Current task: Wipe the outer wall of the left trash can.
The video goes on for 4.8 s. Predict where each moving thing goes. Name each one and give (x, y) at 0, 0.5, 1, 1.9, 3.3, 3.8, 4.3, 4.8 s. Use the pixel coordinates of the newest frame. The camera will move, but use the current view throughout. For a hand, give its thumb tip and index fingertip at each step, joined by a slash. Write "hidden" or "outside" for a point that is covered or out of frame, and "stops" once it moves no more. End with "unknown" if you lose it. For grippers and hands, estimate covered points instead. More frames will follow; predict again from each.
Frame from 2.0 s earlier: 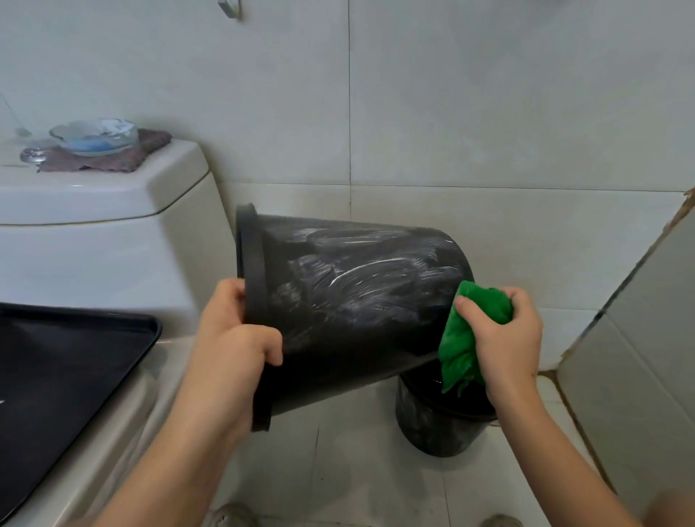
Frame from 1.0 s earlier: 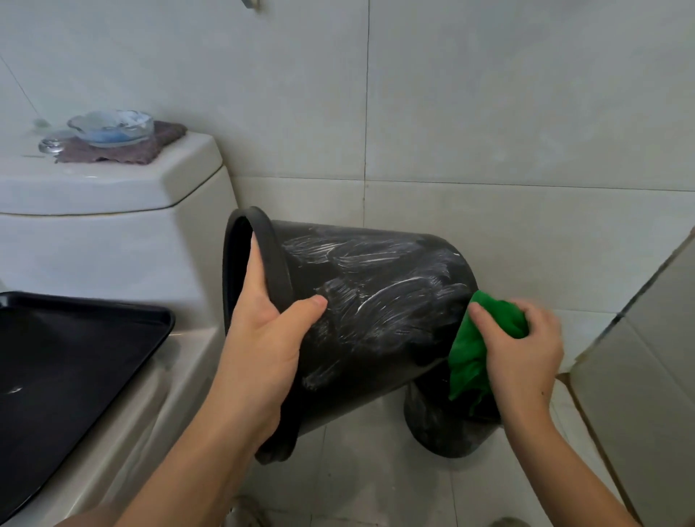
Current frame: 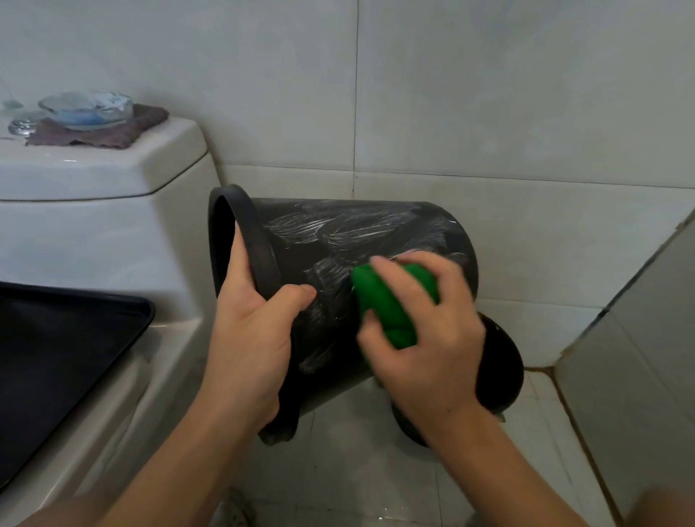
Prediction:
black plastic trash can: (339, 296) (327, 308) (333, 300) (327, 308) (322, 309) (324, 311) (329, 314) (336, 312)
green cleaning cloth: (391, 301) (455, 293) (369, 316) (436, 305) (329, 367) (463, 300) (355, 364) (322, 392)
left hand: (310, 292)/(291, 214) (293, 276)/(273, 219) (332, 280)/(296, 213) (301, 272)/(282, 219) (294, 268)/(279, 221) (266, 272)/(269, 223) (300, 275)/(282, 225) (277, 264)/(279, 231)
right hand: (375, 303)/(378, 253) (452, 276)/(457, 244) (351, 320)/(349, 279) (430, 288)/(432, 258) (311, 365)/(306, 329) (462, 281)/(467, 255) (338, 347)/(346, 311) (302, 380)/(299, 352)

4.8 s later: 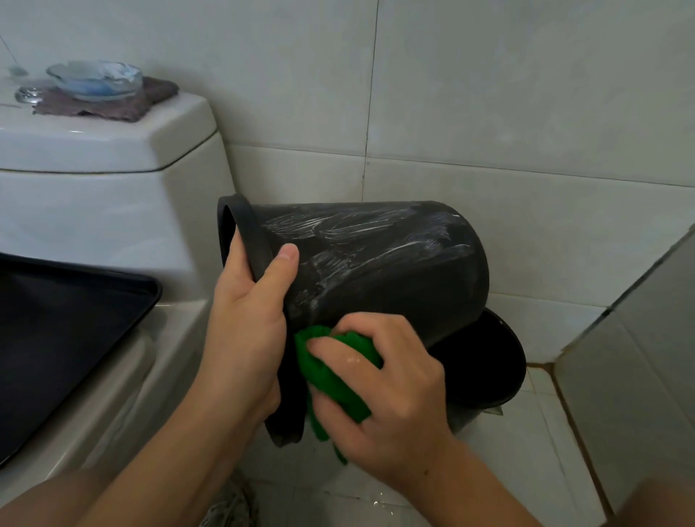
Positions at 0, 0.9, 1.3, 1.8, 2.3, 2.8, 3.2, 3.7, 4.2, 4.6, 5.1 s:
black plastic trash can: (350, 296) (334, 299) (326, 318) (334, 318) (332, 314) (339, 310) (331, 312) (339, 320) (336, 309) (345, 301) (337, 293)
green cleaning cloth: (335, 375) (331, 371) (329, 376) (368, 327) (348, 366) (343, 388) (348, 368) (364, 343) (447, 332) (382, 350) (459, 315)
left hand: (292, 245)/(295, 211) (293, 240)/(283, 202) (294, 248)/(286, 219) (322, 266)/(317, 220) (331, 266)/(318, 209) (330, 263)/(318, 211) (331, 264)/(319, 209) (336, 276)/(331, 226) (333, 289)/(323, 211) (348, 287)/(334, 213) (310, 274)/(306, 205)
right hand: (314, 362)/(312, 334) (321, 379)/(306, 365) (317, 379)/(300, 362) (349, 303)/(350, 278) (327, 336)/(320, 313) (314, 366)/(313, 349) (325, 339)/(318, 323) (345, 314)/(338, 295) (443, 291)/(446, 282) (372, 315)/(370, 299) (462, 277)/(462, 269)

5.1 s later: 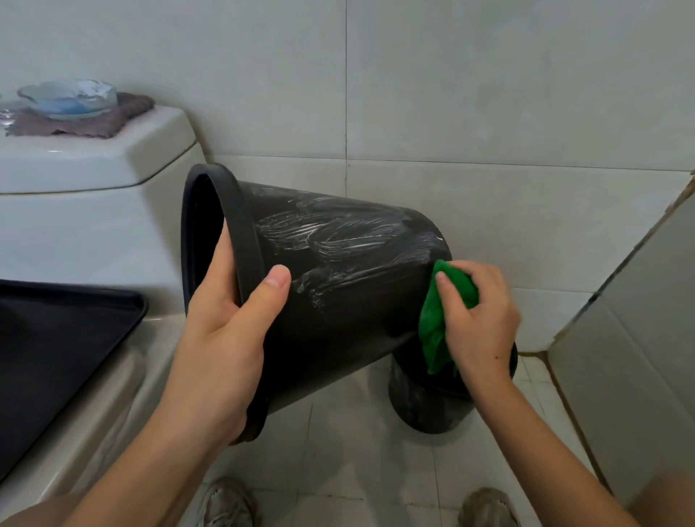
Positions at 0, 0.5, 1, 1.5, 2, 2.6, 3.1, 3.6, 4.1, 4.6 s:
black plastic trash can: (315, 296) (331, 316) (325, 310) (307, 318) (317, 305) (310, 308) (314, 304) (318, 297) (327, 294) (334, 293)
green cleaning cloth: (443, 310) (341, 363) (365, 336) (387, 313) (405, 305) (395, 304) (411, 297) (441, 297) (462, 292) (477, 294)
left hand: (285, 279)/(280, 211) (318, 285)/(311, 226) (312, 274)/(294, 215) (285, 257)/(259, 217) (273, 248)/(265, 206) (277, 256)/(271, 209) (325, 279)/(296, 210) (300, 282)/(287, 209) (297, 284)/(290, 211) (292, 281)/(290, 210)
right hand: (443, 272)/(443, 264) (316, 323)/(328, 304) (341, 299)/(381, 244) (364, 304)/(387, 257) (411, 270)/(419, 250) (406, 273)/(411, 229) (376, 289)/(436, 232) (428, 277)/(453, 242) (453, 268)/(472, 244) (461, 261)/(498, 242)

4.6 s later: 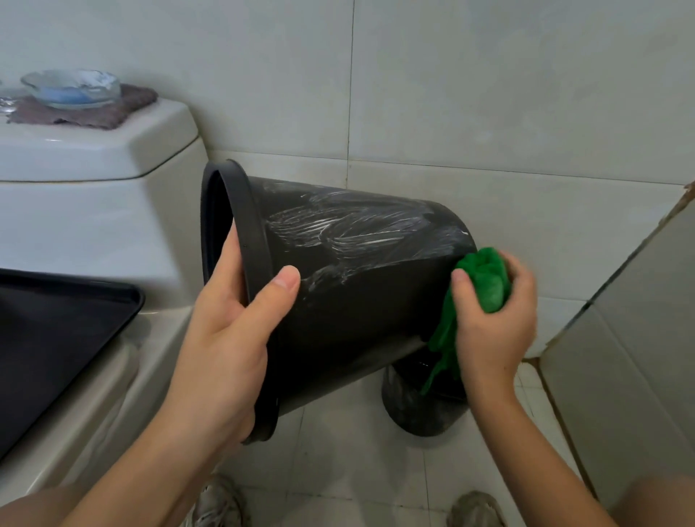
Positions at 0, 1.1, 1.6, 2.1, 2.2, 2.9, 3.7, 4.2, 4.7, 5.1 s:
black plastic trash can: (335, 291) (334, 289) (329, 316) (330, 308) (335, 303) (330, 302) (332, 293) (329, 289) (326, 290) (320, 298)
green cleaning cloth: (474, 298) (470, 320) (464, 334) (471, 302) (456, 293) (411, 295) (410, 282) (465, 283) (379, 322) (367, 328)
left hand: (293, 278)/(293, 208) (287, 288)/(277, 269) (301, 280)/(263, 193) (304, 293)/(261, 188) (314, 291)/(268, 190) (315, 288)/(243, 183) (322, 293)/(261, 185) (295, 297)/(241, 172) (325, 284)/(250, 175) (326, 282)/(263, 193)
right hand: (459, 264)/(496, 247) (467, 282)/(477, 261) (464, 296)/(475, 279) (454, 275)/(485, 248) (437, 278)/(465, 242) (387, 293)/(419, 243) (391, 274)/(410, 225) (454, 265)/(475, 233) (359, 316)/(376, 264) (349, 325)/(375, 274)

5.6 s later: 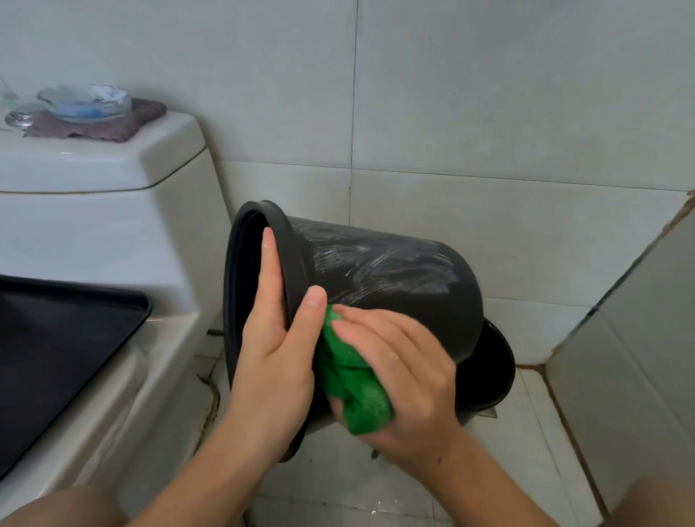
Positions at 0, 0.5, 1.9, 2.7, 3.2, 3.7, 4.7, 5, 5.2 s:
black plastic trash can: (350, 315) (344, 320) (322, 288) (334, 292) (319, 316) (330, 313) (331, 301) (337, 294) (328, 294)
green cleaning cloth: (352, 372) (363, 345) (433, 304) (487, 317) (464, 329) (466, 335) (457, 300) (359, 337) (443, 299)
left hand: (325, 283)/(268, 218) (310, 290)/(266, 218) (292, 293)/(250, 202) (293, 305)/(285, 217) (277, 264)/(281, 248) (287, 281)/(268, 197) (307, 286)/(256, 193) (308, 281)/(258, 192) (301, 282)/(249, 188)
right hand: (336, 357)/(339, 311) (354, 338)/(354, 295) (416, 295)/(440, 256) (479, 283)/(478, 281) (457, 299)/(451, 298) (463, 307)/(461, 303) (448, 288)/(473, 255) (353, 326)/(361, 283) (433, 289)/(455, 253)

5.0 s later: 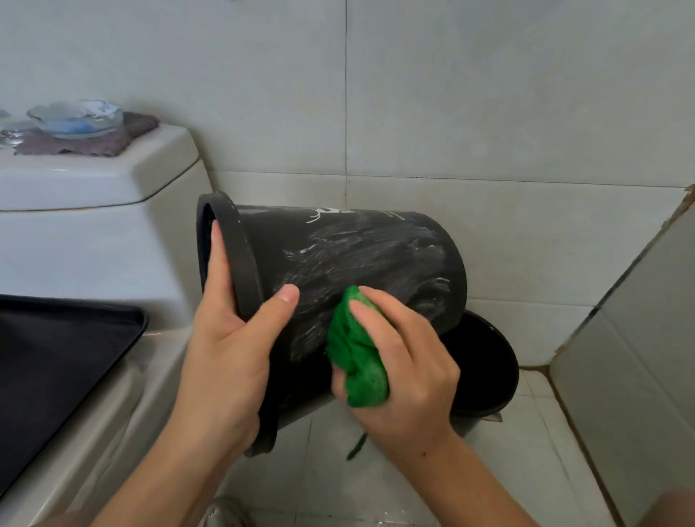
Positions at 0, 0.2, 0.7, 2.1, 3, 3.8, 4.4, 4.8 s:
black plastic trash can: (331, 306) (322, 306) (334, 307) (343, 308) (323, 310) (321, 326) (314, 328) (313, 321)
green cleaning cloth: (356, 350) (442, 306) (442, 296) (389, 348) (369, 353) (346, 371) (345, 406) (341, 394)
left hand: (301, 294)/(248, 205) (294, 295)/(239, 201) (306, 302)/(252, 200) (312, 298)/(252, 206) (315, 281)/(242, 204) (310, 277)/(250, 222) (283, 272)/(233, 232) (287, 275)/(232, 215)
right hand: (350, 338)/(356, 294) (431, 297)/(452, 259) (428, 286)/(444, 243) (372, 336)/(390, 293) (354, 336)/(371, 295) (338, 358)/(339, 312) (337, 387)/(318, 357) (335, 376)/(322, 341)

